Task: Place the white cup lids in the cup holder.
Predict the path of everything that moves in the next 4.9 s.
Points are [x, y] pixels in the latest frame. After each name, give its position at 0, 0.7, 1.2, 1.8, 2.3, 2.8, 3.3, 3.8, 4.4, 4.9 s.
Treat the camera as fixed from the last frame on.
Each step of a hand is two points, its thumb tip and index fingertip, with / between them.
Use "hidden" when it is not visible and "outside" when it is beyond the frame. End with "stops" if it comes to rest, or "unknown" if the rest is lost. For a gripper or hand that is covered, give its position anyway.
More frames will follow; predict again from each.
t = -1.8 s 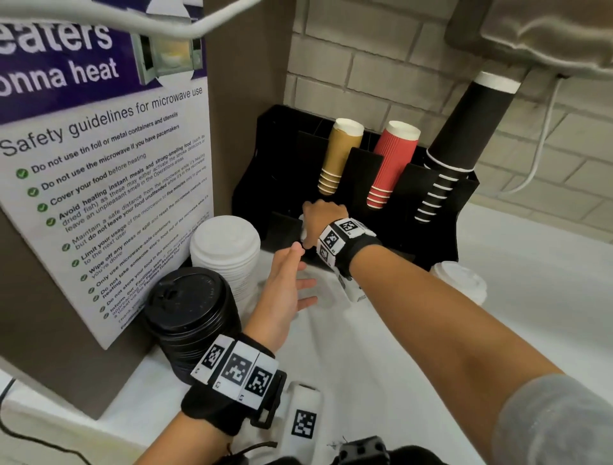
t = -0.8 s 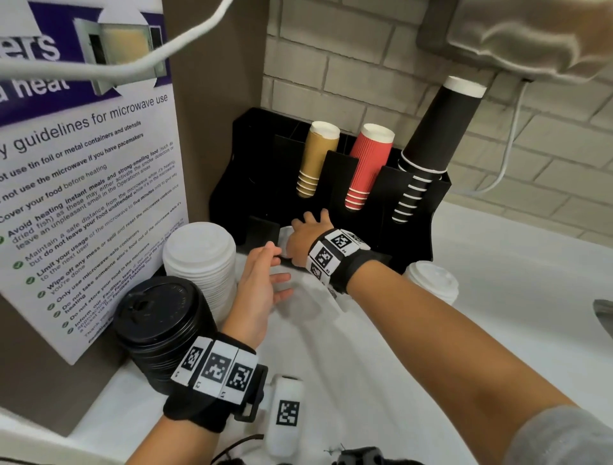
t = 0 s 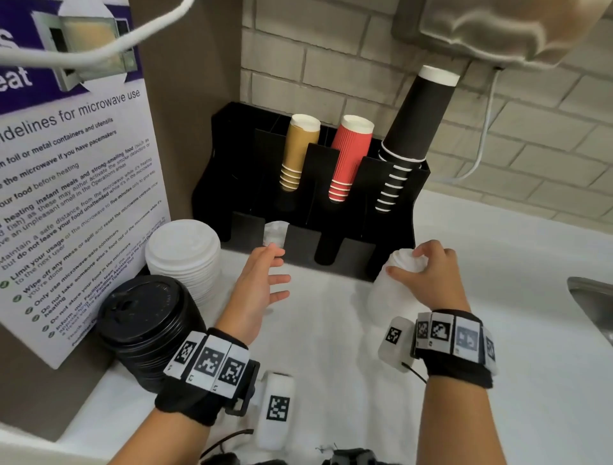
small bunch of white lids: [407, 262] [311, 243] [310, 261] [291, 222] [270, 218] [269, 229] [268, 228] [281, 229] stops
small bunch of white lids: hidden [410, 264] [410, 264] [410, 264] [410, 264] [410, 264] [410, 264] [406, 264] [403, 265] [334, 246]
left hand: [273, 244]/[284, 247] [295, 235]/[303, 218] [296, 239]/[311, 227] [271, 237]/[282, 223] [254, 239]/[271, 240] [252, 239]/[273, 241] [251, 237]/[271, 241] [258, 238]/[278, 242] [279, 244]/[300, 249] [342, 278]/[312, 219]
right hand: [387, 269]/[412, 253] [299, 262]/[310, 237] [311, 274]/[309, 230] [289, 242]/[289, 199] [275, 238]/[267, 205] [273, 240]/[270, 209] [268, 231]/[277, 213] [348, 224]/[360, 217] [388, 276]/[408, 259] [319, 262]/[335, 251]

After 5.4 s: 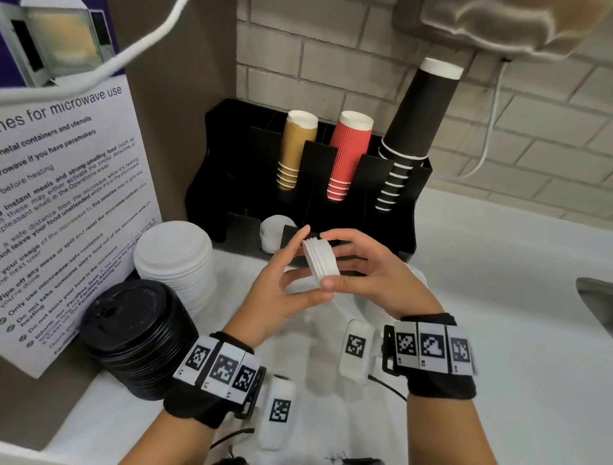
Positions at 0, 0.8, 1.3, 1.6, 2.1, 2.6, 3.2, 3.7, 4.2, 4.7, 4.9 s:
small bunch of white lids: [321, 261] [268, 208] [265, 222] [265, 224] [276, 220] [276, 220] [276, 220] [276, 220] [276, 220] [276, 220] hidden
small bunch of white lids: [418, 276] [418, 276] [418, 276] [418, 276] [400, 273] [407, 270] [307, 263] [300, 268] [284, 249] [269, 207] [266, 215]
left hand: [334, 294]/[310, 224] [263, 247]/[263, 234] [256, 244]/[263, 234] [258, 245]/[264, 234] [272, 251]/[281, 244] [286, 257]/[295, 250] [332, 293]/[308, 228] [342, 308]/[308, 230] [333, 295]/[283, 212] [289, 262]/[285, 246] [285, 260]/[283, 246]
right hand: [319, 281]/[320, 235] [268, 227]/[267, 193] [272, 245]/[269, 205] [266, 243]/[270, 208] [386, 271]/[413, 261] [387, 280]/[415, 263] [311, 279]/[313, 234] [295, 292]/[301, 245] [278, 273]/[282, 232] [270, 229]/[265, 188] [273, 236]/[264, 196]

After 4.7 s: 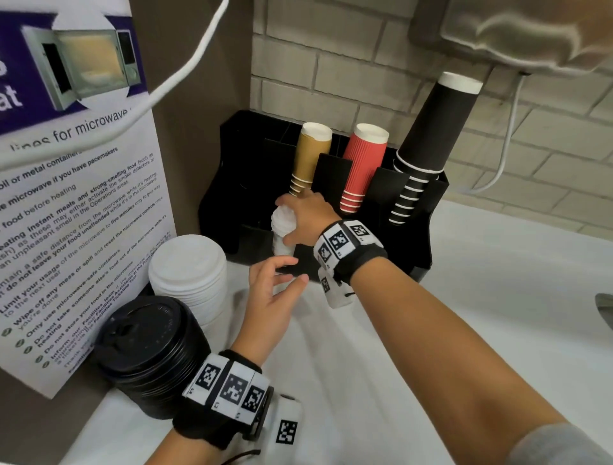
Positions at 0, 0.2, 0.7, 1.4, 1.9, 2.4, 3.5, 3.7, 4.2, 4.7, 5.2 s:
small bunch of white lids: [284, 221] [281, 229] [278, 231] [291, 230] [291, 230] [291, 230] [291, 230] [291, 230] hidden hidden hidden
small bunch of white lids: [425, 299] [425, 299] [425, 299] [410, 304] [421, 291] [357, 293] [310, 207] [288, 211] [280, 224] [289, 221] [289, 221]
small bunch of white lids: hidden hidden hidden hidden hidden hidden hidden hidden [425, 309] [425, 309] [408, 309]
left hand: [305, 277]/[301, 262] [300, 275]/[299, 261] [302, 274]/[301, 260] [320, 278]/[322, 266] [340, 293]/[335, 273] [361, 326]/[335, 255] [304, 280]/[297, 260] [299, 281]/[297, 268] [297, 279]/[300, 272] [296, 279]/[301, 271] [317, 284]/[323, 275]
right hand: [283, 242]/[279, 200] [285, 249]/[277, 208] [282, 248]/[274, 210] [391, 312]/[413, 289] [400, 301]/[422, 277] [334, 295]/[341, 253] [297, 223]/[313, 190] [282, 228]/[287, 197] [286, 250]/[282, 213] [309, 224]/[322, 201] [381, 314]/[409, 294]

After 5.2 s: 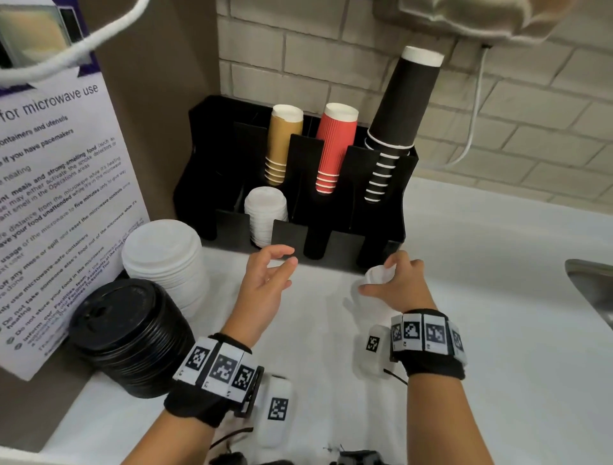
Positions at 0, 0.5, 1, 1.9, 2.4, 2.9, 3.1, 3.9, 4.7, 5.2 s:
small bunch of white lids: [379, 278] [348, 262] [305, 256] [287, 220] [254, 183] [252, 195] [251, 196] [263, 190] stops
small bunch of white lids: hidden hidden hidden hidden hidden hidden hidden [377, 286] [322, 257] [305, 255]
left hand: [291, 260]/[296, 252] [332, 297]/[312, 242] [321, 286]/[294, 228] [298, 272]/[251, 214] [280, 266]/[258, 234] [282, 264]/[263, 234] [281, 263]/[264, 235] [298, 265]/[296, 248] [331, 291]/[309, 230] [318, 282]/[296, 225]
right hand: [359, 288]/[384, 267] [331, 266]/[351, 240] [304, 250]/[296, 229] [279, 237]/[291, 196] [259, 203]/[249, 165] [262, 221]/[252, 179] [264, 218]/[254, 179] [361, 303]/[382, 270] [312, 272]/[310, 239] [301, 271]/[301, 232]

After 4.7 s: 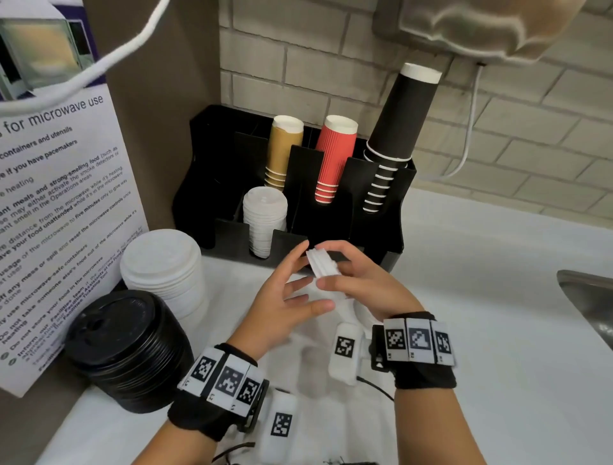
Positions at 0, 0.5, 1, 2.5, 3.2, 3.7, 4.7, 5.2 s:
small bunch of white lids: [324, 269] [307, 267] [297, 224] [264, 194] stops
small bunch of white lids: hidden hidden hidden [372, 303] [375, 284] [310, 273] [299, 259] [282, 183]
left hand: [332, 303]/[310, 241] [319, 295]/[297, 236] [297, 280]/[269, 230] [291, 270]/[292, 255] [296, 280]/[294, 260] [324, 302]/[300, 243] [320, 294]/[291, 229] [286, 263]/[277, 242]
right hand: [314, 285]/[311, 250] [303, 283]/[302, 244] [284, 239]/[290, 201] [366, 302]/[376, 280] [362, 300]/[368, 270] [305, 281]/[299, 235] [293, 277]/[292, 236] [273, 197]/[280, 164]

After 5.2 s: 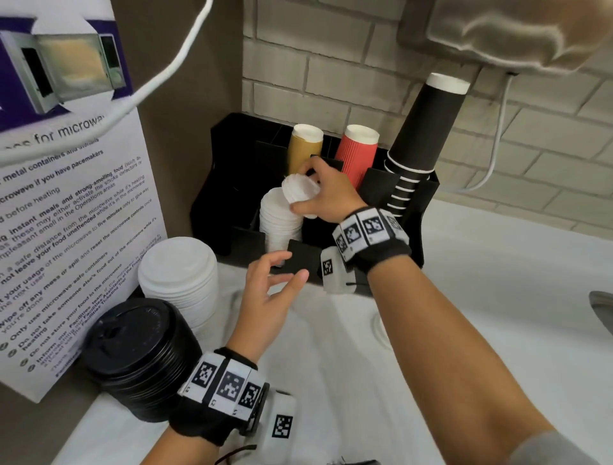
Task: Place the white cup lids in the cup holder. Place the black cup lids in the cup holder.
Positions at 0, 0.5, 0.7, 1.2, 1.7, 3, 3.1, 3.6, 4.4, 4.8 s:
small bunch of white lids: [301, 194] [275, 200] [274, 200] [281, 200] [281, 200] [281, 200] [281, 200] hidden hidden hidden
small bunch of white lids: [381, 329] [381, 329] [382, 330] [382, 332] [383, 334] [301, 194] [291, 186] [277, 196] [274, 204] [274, 204]
left hand: [303, 276]/[293, 253] [288, 273]/[290, 261] [290, 275]/[293, 263] [289, 275]/[293, 264] [308, 282]/[312, 270] [325, 301]/[303, 249] [321, 302]/[301, 253] [318, 294]/[309, 260] [257, 290]/[239, 271] [184, 355]/[148, 309]
right hand: [291, 207]/[299, 174] [286, 227]/[275, 184] [286, 224]/[275, 188] [380, 264]/[380, 268] [378, 351]/[380, 316] [291, 207]/[300, 179] [285, 200]/[288, 173] [283, 217]/[274, 183] [251, 339]/[244, 318] [189, 413]/[185, 355]

